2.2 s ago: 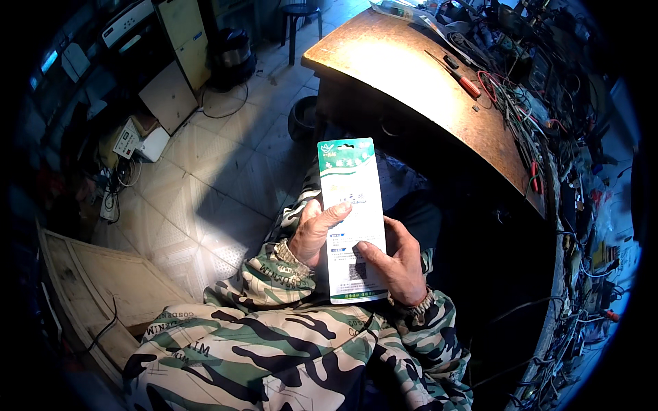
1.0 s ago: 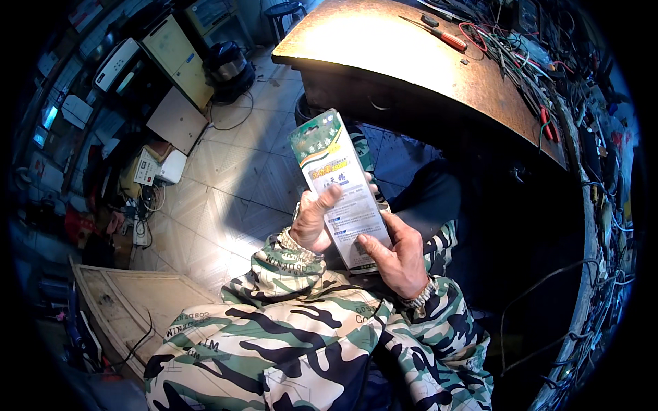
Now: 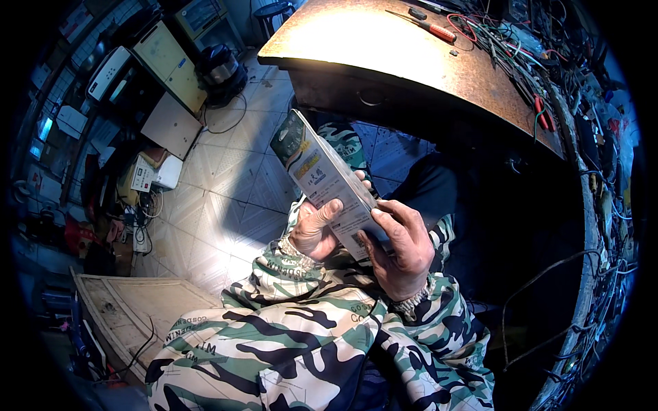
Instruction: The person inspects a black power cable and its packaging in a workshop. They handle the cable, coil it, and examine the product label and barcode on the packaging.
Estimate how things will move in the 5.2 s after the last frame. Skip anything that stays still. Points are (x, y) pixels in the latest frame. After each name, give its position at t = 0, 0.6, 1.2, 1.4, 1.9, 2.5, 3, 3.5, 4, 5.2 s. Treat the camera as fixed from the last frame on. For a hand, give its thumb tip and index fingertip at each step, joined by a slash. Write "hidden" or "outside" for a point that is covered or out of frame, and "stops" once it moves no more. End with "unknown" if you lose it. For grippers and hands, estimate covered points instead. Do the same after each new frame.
green and white blister pack with black power cable: (327, 185) (331, 194) (345, 203) (349, 201) (362, 213) (350, 217) (350, 218) (353, 221) stops
left hand: (337, 203)/(344, 168) (346, 206)/(352, 176) (354, 221)/(367, 193) (356, 219)/(371, 195) (364, 211)/(375, 191) (338, 181)/(361, 182) (337, 180)/(361, 183) (348, 182)/(366, 186) (350, 185)/(366, 188) (352, 186)/(367, 185)
right hand: (364, 233)/(377, 210) (372, 230)/(379, 211) (377, 189)/(372, 184) (397, 172)/(388, 161) (370, 186)/(371, 169) (382, 213)/(382, 195) (370, 236)/(378, 203) (376, 218)/(385, 200) (387, 222)/(385, 210) (386, 187)/(390, 156)

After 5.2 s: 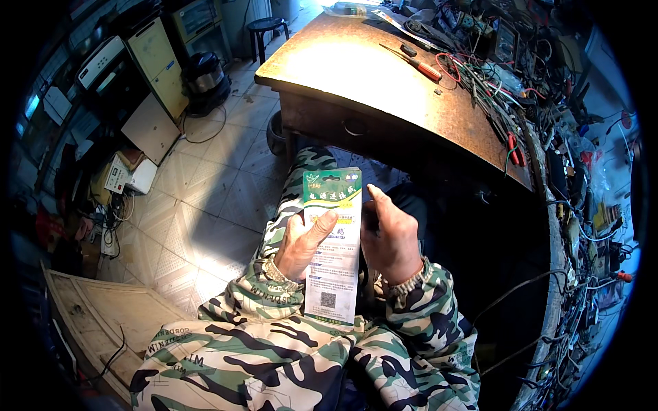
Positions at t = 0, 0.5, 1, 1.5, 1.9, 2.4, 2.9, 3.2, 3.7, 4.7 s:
green and white blister pack with black power cable: (332, 247) (333, 247) (334, 250) (335, 250) (335, 248) (333, 243) (323, 217) (307, 198) (310, 197) (314, 199)
left hand: (333, 211)/(345, 211) (334, 213)/(347, 208) (337, 216)/(347, 212) (337, 219)/(348, 211) (338, 213)/(351, 207) (331, 213)/(341, 207) (316, 182)/(329, 182) (291, 164)/(300, 164) (326, 201)/(322, 180) (335, 219)/(332, 196)
right hand: (364, 214)/(370, 186) (363, 205)/(357, 178) (361, 205)/(362, 195) (368, 198)/(367, 199) (357, 201)/(366, 199) (353, 226)/(359, 217) (357, 239)/(364, 223) (360, 252)/(367, 234) (369, 244)/(372, 233) (363, 225)/(367, 219)

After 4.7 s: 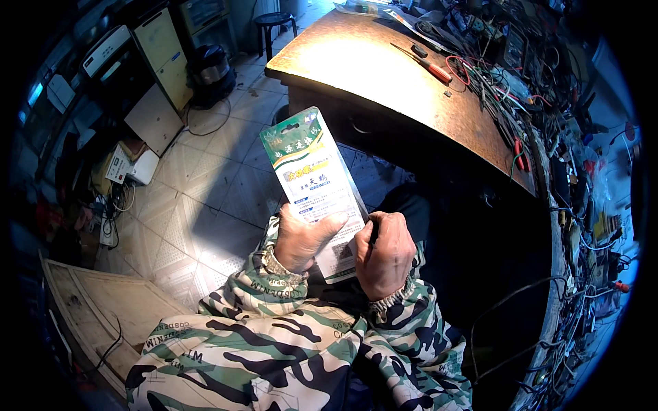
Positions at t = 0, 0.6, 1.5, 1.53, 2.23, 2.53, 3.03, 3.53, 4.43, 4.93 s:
green and white blister pack with black power cable: (322, 195) (310, 195) (331, 201) (342, 204) (398, 213) (399, 230) (400, 244) (401, 229) (332, 209) (340, 222)
left hand: (342, 217)/(340, 193) (328, 199)/(323, 184) (335, 200)/(336, 187) (341, 203)/(338, 187) (363, 247)/(356, 208) (364, 253)/(359, 219) (366, 255)/(361, 228) (370, 256)/(361, 207) (313, 197)/(324, 185) (348, 215)/(352, 205)
right hand: (370, 223)/(375, 217) (365, 241)/(364, 222) (342, 226)/(351, 202) (345, 225)/(351, 201) (404, 228)/(400, 197) (397, 250)/(398, 210) (416, 254)/(400, 222) (396, 247)/(402, 207) (434, 213)/(431, 196) (366, 218)/(359, 208)

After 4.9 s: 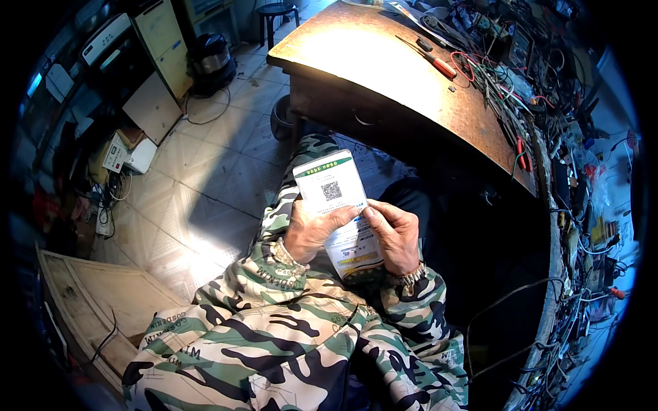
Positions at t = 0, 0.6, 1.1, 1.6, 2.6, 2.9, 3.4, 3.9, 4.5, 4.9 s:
green and white blister pack with black power cable: (340, 215) (344, 215) (343, 219) (346, 221) (348, 223) (348, 222) (352, 229) (350, 227) (343, 221) (343, 223)
left hand: (349, 208)/(353, 197) (344, 205)/(353, 197) (342, 210)/(353, 197) (346, 216)/(355, 202) (350, 217)/(358, 206) (351, 216)/(358, 204) (358, 222)/(364, 201) (356, 223)/(361, 201) (348, 218)/(352, 197) (351, 219)/(355, 198)
right hand: (367, 212)/(360, 201) (377, 217)/(369, 209) (378, 225)/(370, 218) (373, 228)/(374, 216) (376, 220)/(378, 215) (378, 212)/(378, 203) (382, 189)/(384, 168) (376, 215)/(387, 184) (364, 201)/(368, 192) (373, 204)/(373, 192)

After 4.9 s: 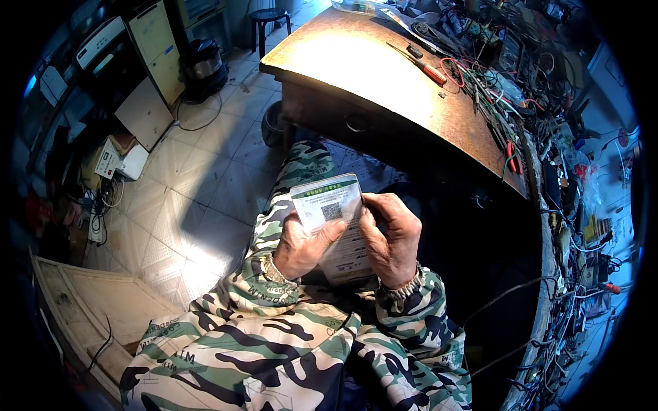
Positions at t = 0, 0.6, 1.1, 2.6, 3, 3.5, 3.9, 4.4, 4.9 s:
green and white blister pack with black power cable: (335, 228) (337, 229) (340, 230) (341, 234) (333, 210) (342, 213) (321, 202) (328, 204) (362, 205)
left hand: (343, 223)/(346, 203) (346, 227)/(347, 207) (350, 229)/(350, 210) (353, 233)/(352, 215) (359, 256)/(361, 239) (357, 255)/(359, 238) (349, 241)/(349, 226) (346, 235)/(350, 220) (355, 247)/(353, 223)
right hand: (364, 209)/(364, 197) (364, 224)/(370, 208) (370, 239)/(375, 223) (370, 264)/(369, 256) (376, 252)/(374, 242) (369, 260)/(368, 253) (370, 262)/(371, 249) (363, 257)/(363, 254) (370, 211)/(365, 195)

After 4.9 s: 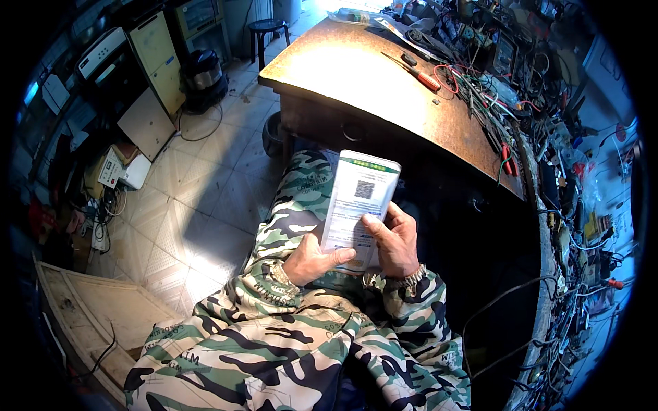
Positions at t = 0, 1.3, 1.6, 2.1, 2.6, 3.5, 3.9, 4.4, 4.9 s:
green and white blister pack with black power cable: (359, 212) (334, 183) (345, 150) (392, 75) (359, 74) (386, 86) (398, 64) (361, 105) (315, 159)
grey-brown cloth rag: hidden hidden hidden hidden hidden (570, 30) (454, 47) (333, 126) (375, 137)
left hand: (353, 253)/(352, 230) (327, 221)/(348, 186) (335, 153)/(344, 124) (368, 77)/(387, 82) (379, 78)/(380, 103) (383, 81)/(394, 93) (388, 90)/(414, 99) (351, 197)/(357, 181) (285, 162)/(343, 156)
right hand: (366, 218)/(362, 202) (381, 231)/(377, 204) (372, 221)/(372, 191) (502, 100)/(500, 96) (521, 83)/(526, 80) unknown

